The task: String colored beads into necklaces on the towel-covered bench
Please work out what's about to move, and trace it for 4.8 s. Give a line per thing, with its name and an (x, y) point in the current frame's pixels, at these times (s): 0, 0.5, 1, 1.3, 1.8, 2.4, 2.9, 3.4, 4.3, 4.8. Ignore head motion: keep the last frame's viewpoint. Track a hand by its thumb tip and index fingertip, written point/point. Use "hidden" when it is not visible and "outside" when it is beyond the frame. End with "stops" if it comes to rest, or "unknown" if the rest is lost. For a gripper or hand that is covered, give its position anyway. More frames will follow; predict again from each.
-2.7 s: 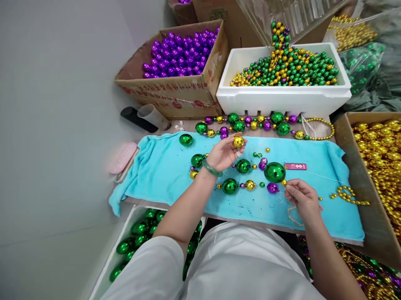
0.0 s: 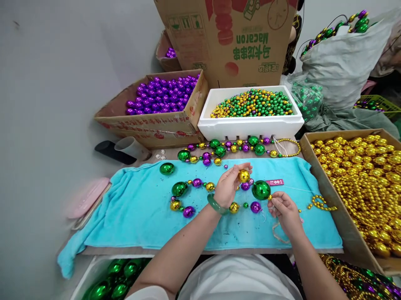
multicolored bead necklace: (197, 183) (197, 183) (197, 183) (197, 183) (217, 209) (216, 210) (217, 211) (212, 195) (203, 199) (202, 196)
long beading needle: (253, 184) (257, 179) (261, 189) (260, 189) (287, 174) (282, 182) (302, 162) (304, 168) (308, 167) (310, 175)
medium gold bead: (244, 176) (257, 189) (256, 203) (256, 202) (261, 191) (265, 191) (282, 192) (267, 198) (258, 203) (246, 205)
large green bead: (261, 190) (261, 200) (264, 209) (264, 209) (264, 209) (264, 209) (271, 209) (247, 205) (237, 206) (240, 204)
left hand: (238, 165)/(248, 166) (260, 168)/(267, 166) (264, 169)/(271, 170) (264, 170)/(272, 169) (272, 199)/(269, 188) (271, 201)/(271, 187) (272, 223)/(263, 196) (227, 215)/(225, 210) (201, 215)/(202, 205) (208, 211)/(207, 197)
right hand: (273, 198)/(273, 197) (278, 196)/(277, 196) (263, 199)/(259, 199) (260, 198)/(259, 201) (277, 180)/(279, 182) (283, 177)/(278, 177) (296, 176)/(295, 175) (299, 184)/(299, 184) (301, 188)/(303, 187) (301, 188)/(304, 186)

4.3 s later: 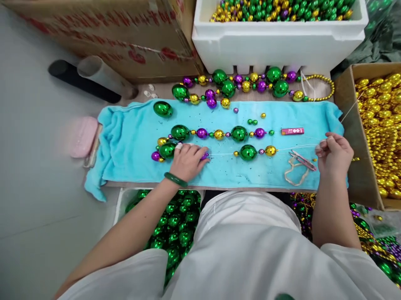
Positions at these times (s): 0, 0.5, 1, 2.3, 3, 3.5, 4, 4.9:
multicolored bead necklace: (210, 144) (208, 141) (200, 143) (209, 149) (193, 137) stops
long beading needle: (349, 110) (347, 121) (371, 103) (370, 90) (272, 126) (264, 123) (275, 109) (271, 118)
medium gold bead: (271, 151) (257, 152) stops
large green bead: (248, 152) (251, 151) (245, 149) (233, 150) stops
small green bead: hidden hidden hidden hidden (248, 99) (244, 96) (276, 111) (280, 133)
left hand: (209, 160)/(208, 151) (217, 156)/(214, 142) (272, 154)/(270, 151) (231, 117)/(234, 116) (246, 99)/(253, 98) (240, 96)/(243, 91) (232, 94)/(235, 92) (241, 103)/(243, 100)
right hand: (328, 136)/(329, 136) (330, 135)/(331, 134) (344, 133)/(344, 129) (342, 127)/(342, 121) (292, 143)/(287, 141) (282, 144)/(276, 144) (285, 136)/(282, 135) (284, 138)/(281, 139)

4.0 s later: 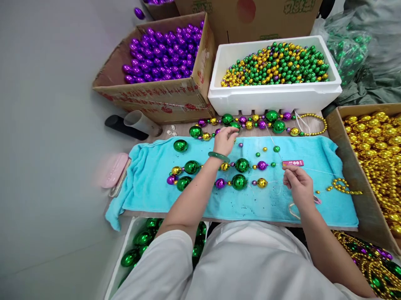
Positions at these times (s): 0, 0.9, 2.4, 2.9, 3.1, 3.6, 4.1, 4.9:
long beading needle: (276, 148) (272, 155) (253, 164) (254, 166) (253, 164) (256, 162) (279, 140) (281, 154)
medium purple bead: (221, 139) (221, 139) (232, 143) (233, 148) (233, 147) (238, 145) (285, 152) (288, 163)
small green bead: (276, 149) (282, 168) (265, 174) (262, 174) (262, 173) (266, 171) (289, 160) (295, 171)
small gold bead: (265, 149) (265, 149) (265, 149) (265, 149) (265, 149) (265, 149) (265, 149) (248, 135)
small purple bead: (241, 145) (246, 145) (257, 159) stops
left hand: (239, 135)/(241, 133) (247, 141)/(248, 138) (229, 138)/(231, 140) (242, 149)/(223, 135) (240, 147)/(220, 132) (244, 144)/(229, 129) (263, 143)/(264, 142) (246, 135)/(249, 130)
right hand: (286, 171)/(283, 169) (285, 173)/(283, 173) (270, 180)/(268, 181) (266, 178)/(265, 181) (267, 177)/(265, 179) (271, 176)/(269, 178) (291, 166)/(289, 167) (299, 176)/(297, 178)

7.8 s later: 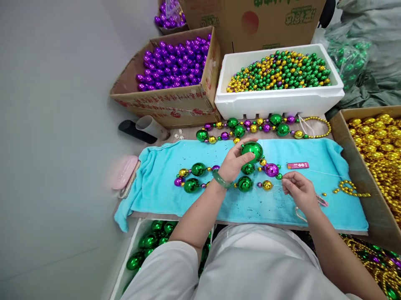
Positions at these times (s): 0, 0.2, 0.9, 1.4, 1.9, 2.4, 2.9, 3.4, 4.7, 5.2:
multicolored bead necklace: (209, 178) (209, 178) (209, 178) (242, 175) (226, 171) (215, 173) stops
long beading needle: (265, 166) (266, 165) (282, 164) (297, 158) (289, 151) (294, 150) (276, 159) (275, 155) (269, 155) (269, 156)
large green bead: (252, 152) (255, 153) (276, 154) (299, 179) (292, 176) (292, 181) stops
medium purple bead: (271, 170) (272, 170) (282, 174) (282, 191) stops
medium gold bead: (237, 141) (237, 141) (237, 141) (237, 141) (237, 141) (237, 141) hidden hidden (252, 133) (252, 134)
small green bead: (279, 177) (279, 177) (290, 181) (282, 200) (275, 195) stops
small gold bead: (263, 163) (264, 164) (280, 165) hidden hidden hidden hidden hidden hidden hidden
small purple bead: (262, 160) (262, 160) (262, 160) (262, 160) (262, 160) (261, 151) (259, 139) (259, 137) (287, 173) (287, 173)
left hand: (256, 154)/(256, 141) (256, 152)/(260, 142) (268, 142)/(270, 142) (306, 149)/(307, 149) (284, 125)/(286, 131) (264, 160)/(265, 156) (256, 136)/(259, 136) (267, 141)/(262, 130) (244, 123)/(254, 133) (245, 123)/(255, 134)
right hand: (282, 179)/(283, 181) (283, 180)/(283, 182) (301, 184)/(294, 177) (309, 173)/(305, 165) (298, 170)/(294, 168) (306, 172)/(305, 170) (295, 180)/(292, 179) (295, 177)/(292, 177) (293, 180)/(290, 180) (293, 179)/(290, 179)

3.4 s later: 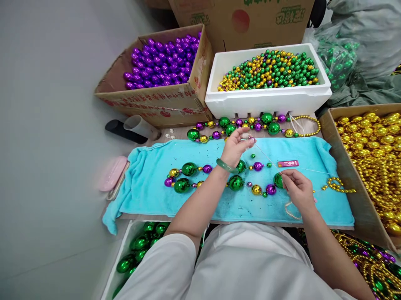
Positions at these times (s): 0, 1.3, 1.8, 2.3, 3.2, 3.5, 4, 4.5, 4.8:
long beading needle: (264, 154) (258, 155) (258, 155) (266, 156) (267, 155) (261, 144) (272, 147) (267, 151) (268, 152)
medium gold bead: hidden (241, 133) (241, 134) (249, 135) (254, 136) (272, 152) (281, 159) (276, 162) (274, 159)
small purple bead: (247, 137) (275, 172) (275, 172) (277, 170) (280, 166) (281, 166) (287, 167) (283, 169) (282, 167)
small green bead: (253, 156) (253, 156) (253, 156) (253, 156) (253, 156) (255, 151) (257, 144) (252, 134) (262, 142)
left hand: (255, 140)/(250, 129) (232, 123)/(243, 132) (233, 122)/(243, 133) (243, 126)/(248, 134) (261, 134)/(256, 123) (274, 150)/(273, 134) (258, 145)/(260, 142) (251, 133)/(255, 130) (263, 142)/(262, 137)

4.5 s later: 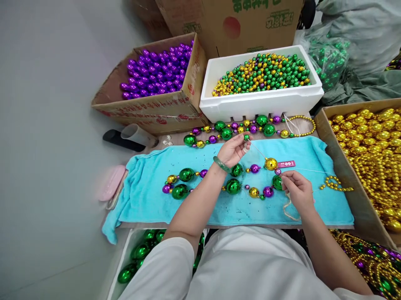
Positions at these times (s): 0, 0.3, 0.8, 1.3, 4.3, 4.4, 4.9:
long beading needle: (261, 153) (263, 155) (279, 154) (301, 140) hidden outside (345, 147)
large green bead: (278, 182) (278, 182) (274, 176) (275, 172) (239, 185) (238, 180) hidden
medium purple bead: (268, 192) (268, 192) (268, 192) (267, 177) (221, 185) stops
medium gold bead: (271, 164) (269, 162) (276, 168) (280, 171) hidden hidden hidden
small green bead: (246, 137) (256, 146) (278, 162) hidden hidden hidden hidden
left hand: (245, 136)/(249, 134) (256, 145)/(255, 140) (282, 143)/(283, 144) (300, 158)/(295, 153) (267, 178)/(268, 179) (269, 176)/(269, 176) (273, 175)/(269, 170)
right hand: (283, 176)/(281, 179) (279, 175)/(279, 175) (283, 161)/(281, 155) (295, 146)/(296, 147) unknown

